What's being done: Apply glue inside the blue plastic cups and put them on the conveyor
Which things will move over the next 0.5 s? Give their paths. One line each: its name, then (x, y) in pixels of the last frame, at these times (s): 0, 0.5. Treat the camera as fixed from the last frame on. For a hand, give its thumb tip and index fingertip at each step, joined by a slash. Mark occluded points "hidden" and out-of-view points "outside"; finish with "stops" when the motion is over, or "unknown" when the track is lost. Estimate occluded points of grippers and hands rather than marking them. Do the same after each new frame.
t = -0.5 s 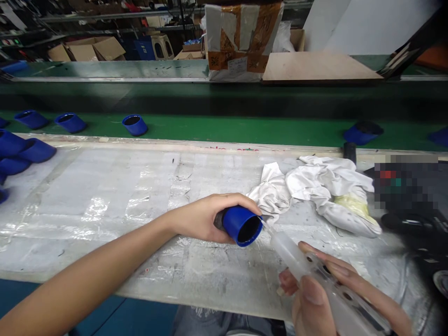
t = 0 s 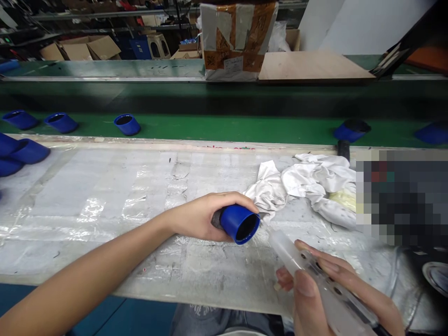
right hand: (293, 257)/(316, 260) (292, 259)/(304, 271)

